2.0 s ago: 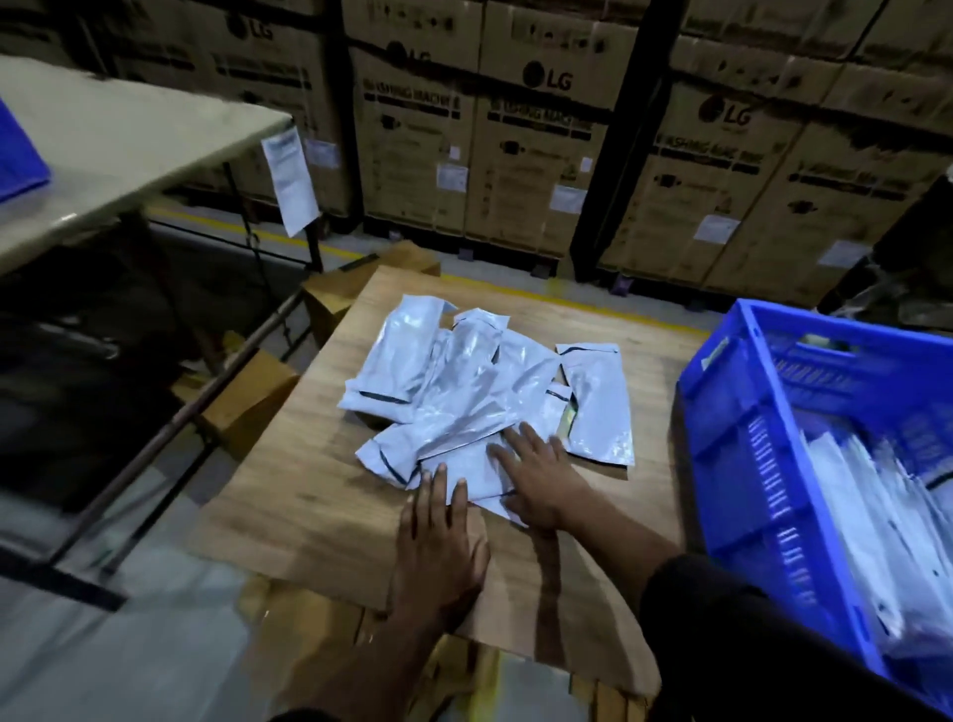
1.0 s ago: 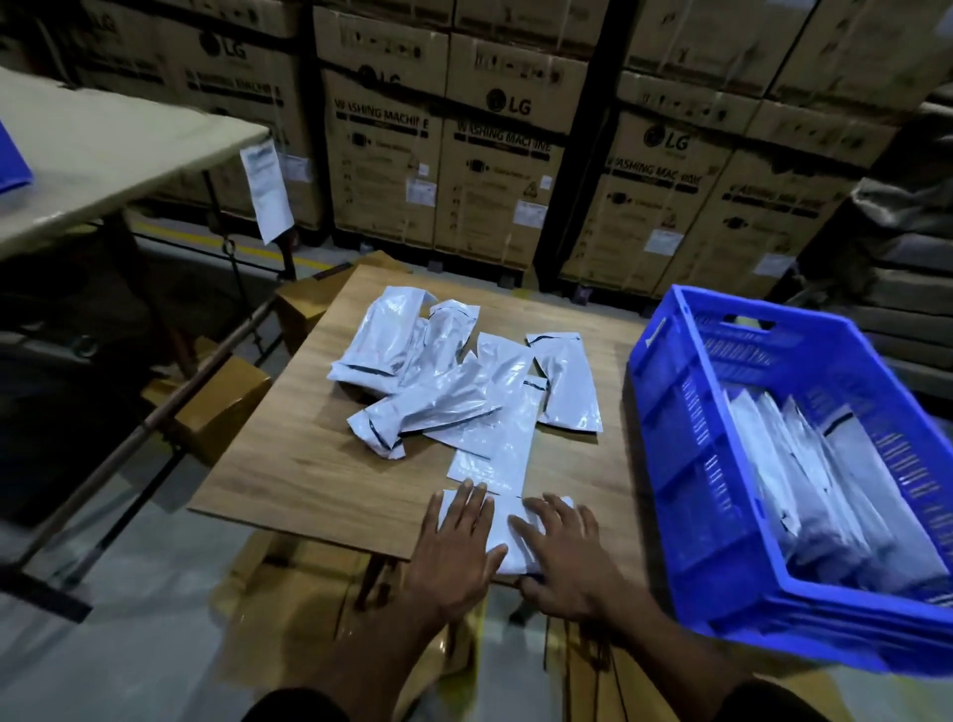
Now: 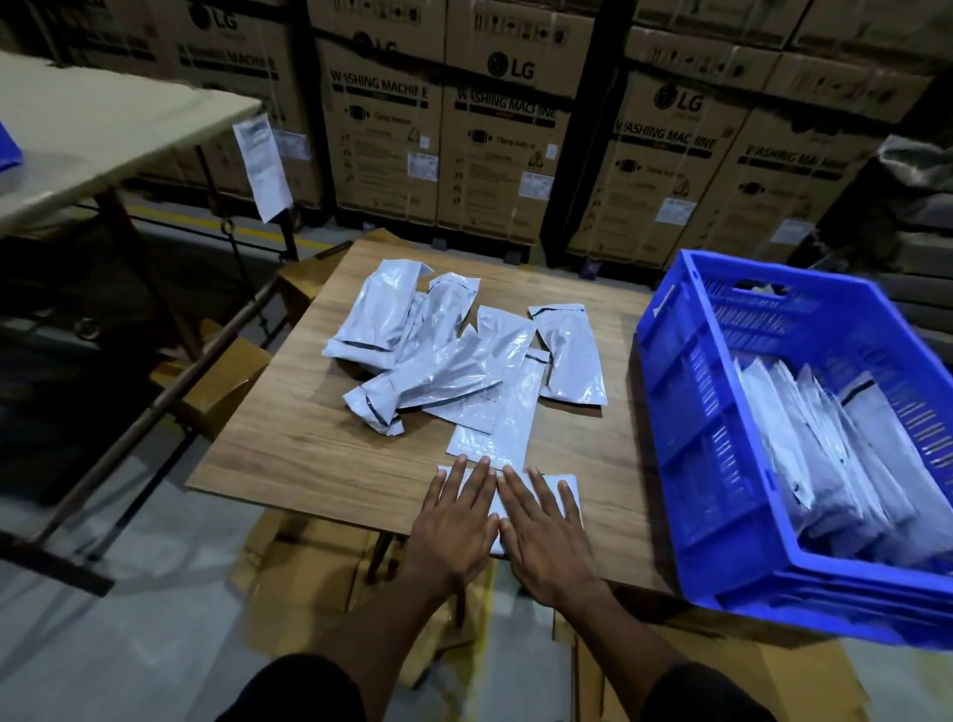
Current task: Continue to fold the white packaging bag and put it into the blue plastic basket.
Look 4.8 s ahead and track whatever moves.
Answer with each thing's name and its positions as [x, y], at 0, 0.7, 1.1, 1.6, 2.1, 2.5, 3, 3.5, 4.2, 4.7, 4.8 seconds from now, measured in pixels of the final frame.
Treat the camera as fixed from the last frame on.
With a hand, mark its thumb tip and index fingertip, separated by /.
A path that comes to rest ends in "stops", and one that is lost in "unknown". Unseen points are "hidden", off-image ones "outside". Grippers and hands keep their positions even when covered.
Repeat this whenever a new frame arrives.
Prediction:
left hand: [493, 518]/[486, 481] [493, 516]/[484, 483] [492, 517]/[485, 483] [489, 519]/[485, 480] [490, 520]/[484, 484] [489, 520]/[483, 482] [513, 527]/[510, 488] [488, 519]/[470, 480] [483, 526]/[482, 486] [486, 530]/[485, 494] [485, 532]/[483, 498]
right hand: [507, 521]/[505, 481] [508, 518]/[505, 480] [506, 521]/[505, 484] [507, 521]/[505, 483] [509, 525]/[512, 490] [532, 528]/[538, 484] [542, 522]/[536, 481] [539, 523]/[536, 478] [515, 535]/[512, 498] [519, 528]/[521, 487] [519, 531]/[521, 480]

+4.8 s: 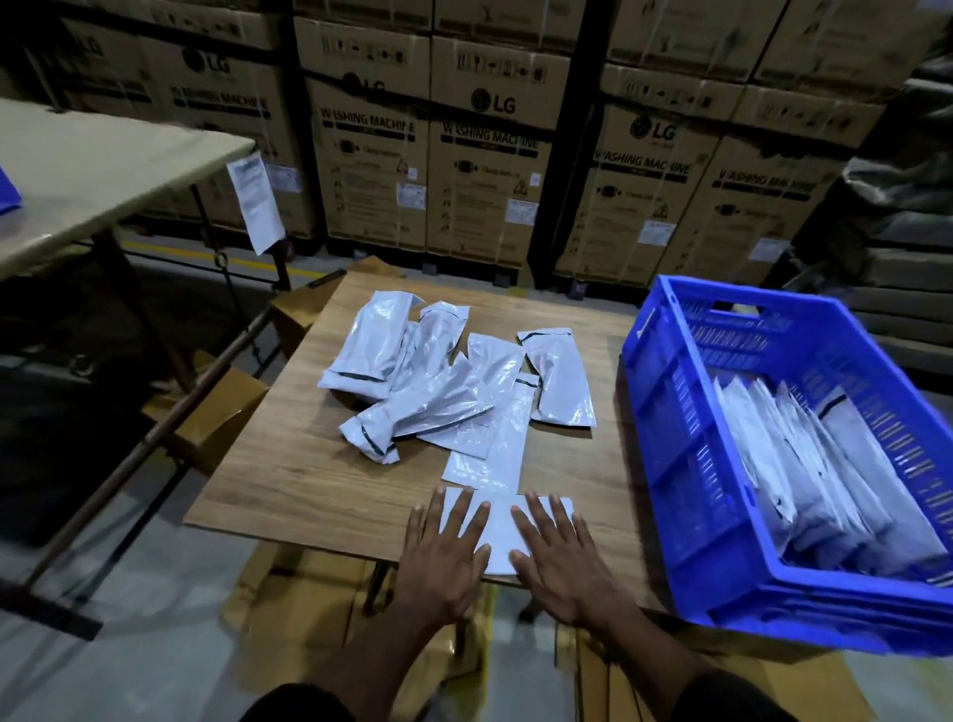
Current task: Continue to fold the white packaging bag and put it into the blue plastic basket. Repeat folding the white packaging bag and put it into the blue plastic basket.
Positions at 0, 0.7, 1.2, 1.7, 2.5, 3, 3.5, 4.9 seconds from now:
white packaging bag: [503, 531] [501, 520] [494, 504] [507, 530] [511, 528] [509, 532] [511, 529] [590, 467]
left hand: [482, 556]/[479, 522] [490, 550]/[475, 502] [419, 549]/[454, 502] [470, 548]/[469, 494] [481, 541]/[481, 502] [488, 546]/[480, 504] [487, 542]/[484, 500] [495, 554]/[488, 519]
right hand: [516, 553]/[515, 503] [525, 553]/[530, 555] [525, 572]/[509, 561] [555, 515]/[530, 518] [495, 546]/[495, 501] [524, 547]/[532, 511] [521, 574]/[524, 552] [612, 475]/[592, 463]

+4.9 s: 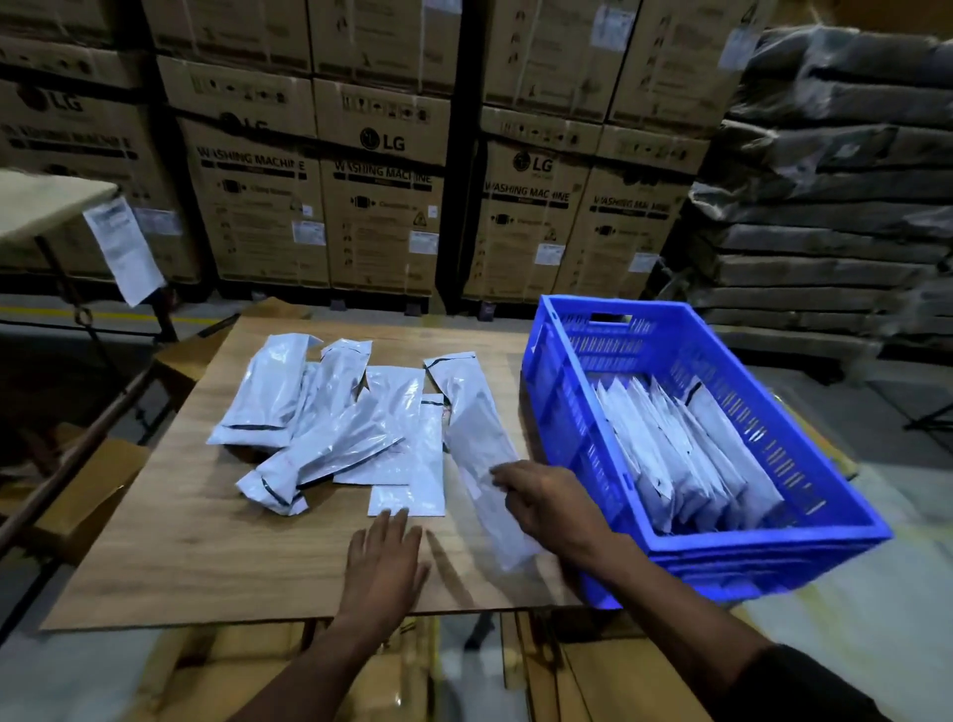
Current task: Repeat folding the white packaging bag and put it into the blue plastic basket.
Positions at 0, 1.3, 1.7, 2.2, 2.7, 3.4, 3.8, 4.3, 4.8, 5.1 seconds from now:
white packaging bag: [491, 484] [771, 388] [763, 397] [735, 427] [711, 443] [707, 450] [708, 446] [725, 454] [727, 437] [727, 437]
left hand: [418, 588]/[408, 554] [745, 453]/[730, 407] [754, 460]/[732, 450] [724, 474]/[727, 440] [717, 465]/[696, 452] [706, 454]/[686, 417] [695, 458]/[665, 417] [698, 461]/[669, 419] [665, 406]/[648, 378] [566, 378]/[546, 364]
right hand: [511, 488]/[493, 479] [788, 407]/[763, 393] [778, 410]/[764, 397] [740, 445]/[730, 429] [707, 447]/[702, 408] [695, 433]/[709, 420] [706, 437]/[706, 436] [722, 439]/[708, 418] [675, 394]/[679, 390] [582, 349]/[586, 346]

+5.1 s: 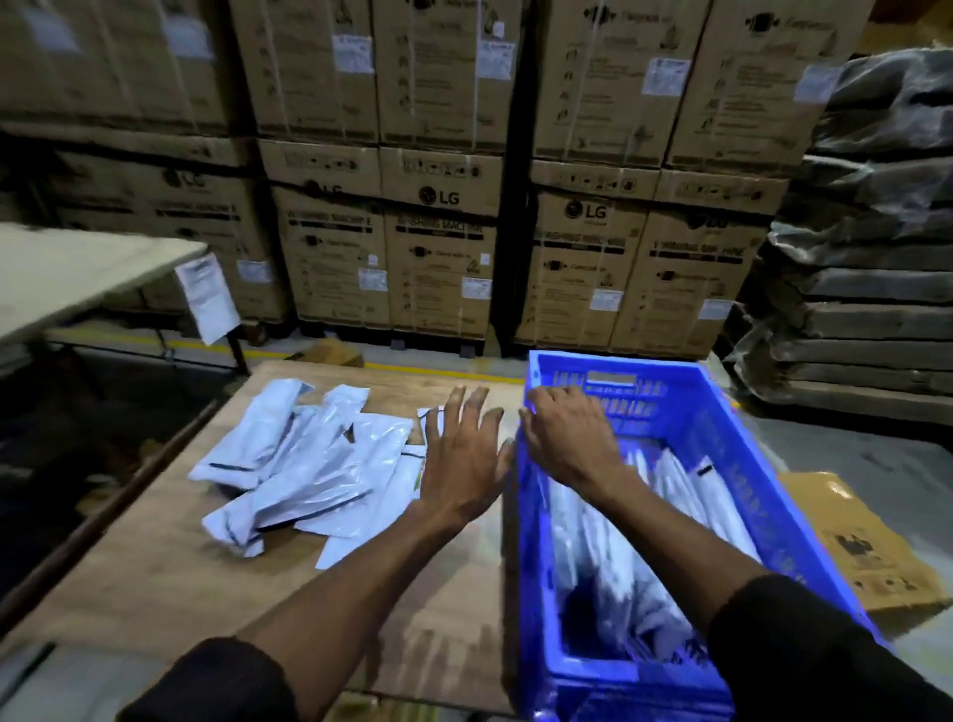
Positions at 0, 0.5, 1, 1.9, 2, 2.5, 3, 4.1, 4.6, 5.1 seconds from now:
white packaging bag: [286, 494] [286, 494] [304, 501] [359, 590] [360, 592] [353, 587] [353, 590] [359, 591] [359, 594] [365, 597]
left hand: [505, 446]/[495, 428] [289, 578]/[277, 520] [254, 531]/[275, 496] [298, 600]/[329, 544] [288, 603]/[323, 545] [262, 597]/[300, 544] [337, 594]/[342, 555] [315, 581]/[331, 543] [324, 601]/[335, 553] [326, 614]/[334, 579]
right hand: [527, 416]/[537, 411] [355, 549]/[367, 529] [327, 559]/[336, 522] [408, 606]/[394, 557] [408, 605]/[401, 561] [365, 623]/[377, 570] [353, 599]/[364, 556] [349, 618]/[364, 579] [332, 604]/[341, 559] [335, 605]/[356, 571]

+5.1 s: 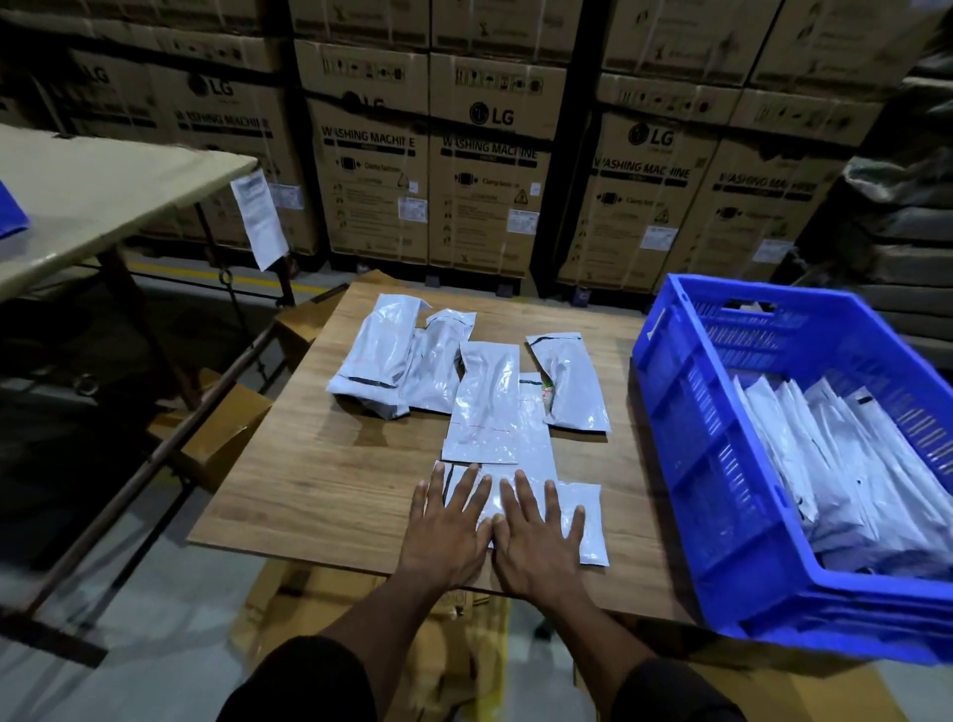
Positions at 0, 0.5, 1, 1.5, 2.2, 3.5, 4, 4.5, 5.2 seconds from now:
white packaging bag: [518, 514] [518, 509] [519, 509] [517, 513] [519, 512] [496, 465] [519, 517] [528, 528] [522, 523]
left hand: [484, 528]/[478, 497] [486, 533]/[481, 494] [486, 530]/[475, 491] [485, 532]/[478, 492] [484, 539]/[484, 493] [460, 497]/[442, 441] [481, 538]/[465, 517] [490, 526]/[484, 499] [487, 540]/[478, 499]
right hand: [502, 519]/[505, 489] [528, 520]/[533, 480] [529, 526]/[548, 487] [502, 525]/[502, 485] [509, 550]/[521, 493] [544, 500]/[521, 499] [536, 500]/[523, 488] [502, 535]/[501, 498] [529, 537]/[534, 493]

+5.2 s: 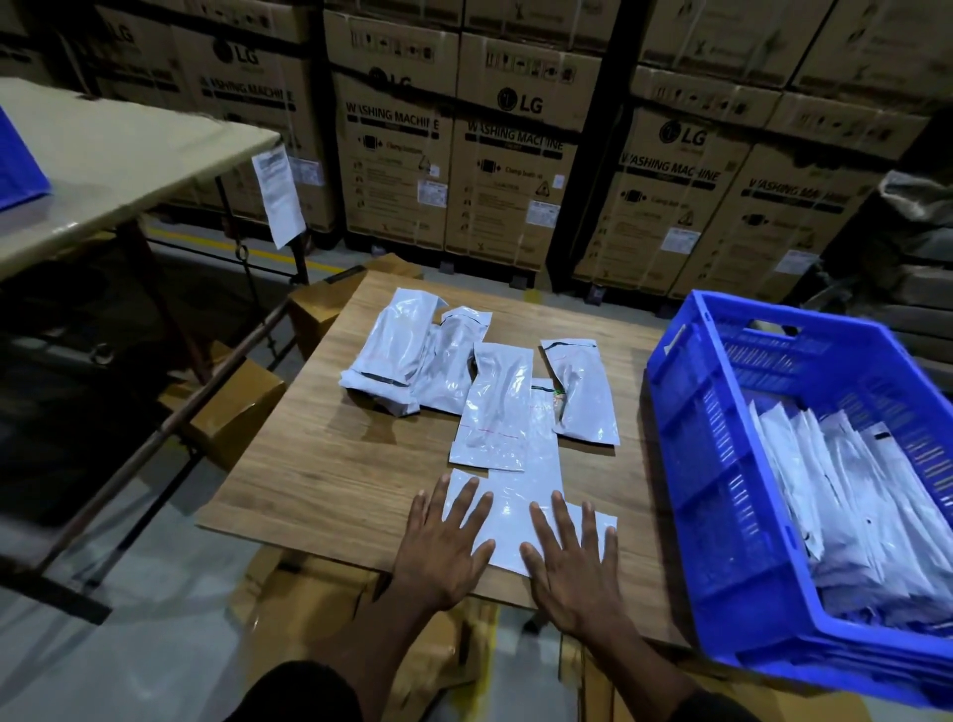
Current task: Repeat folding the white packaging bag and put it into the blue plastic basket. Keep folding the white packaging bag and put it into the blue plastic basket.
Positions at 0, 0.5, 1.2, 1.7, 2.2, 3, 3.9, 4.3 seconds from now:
white packaging bag: [524, 531] [529, 532] [529, 531] [524, 521] [528, 517] [541, 521] [691, 441] [939, 418]
left hand: [488, 545]/[482, 503] [501, 544]/[495, 509] [498, 546]/[496, 514] [491, 564]/[476, 521] [497, 558]/[486, 510] [452, 541]/[498, 498] [603, 490]/[603, 454] [823, 454]/[813, 411]
right hand: [530, 548]/[538, 503] [518, 538]/[519, 499] [520, 581]/[531, 540] [540, 554]/[539, 553] [528, 576]/[533, 550] [535, 585]/[533, 575] [692, 430]/[679, 396] [949, 411]/[925, 370]

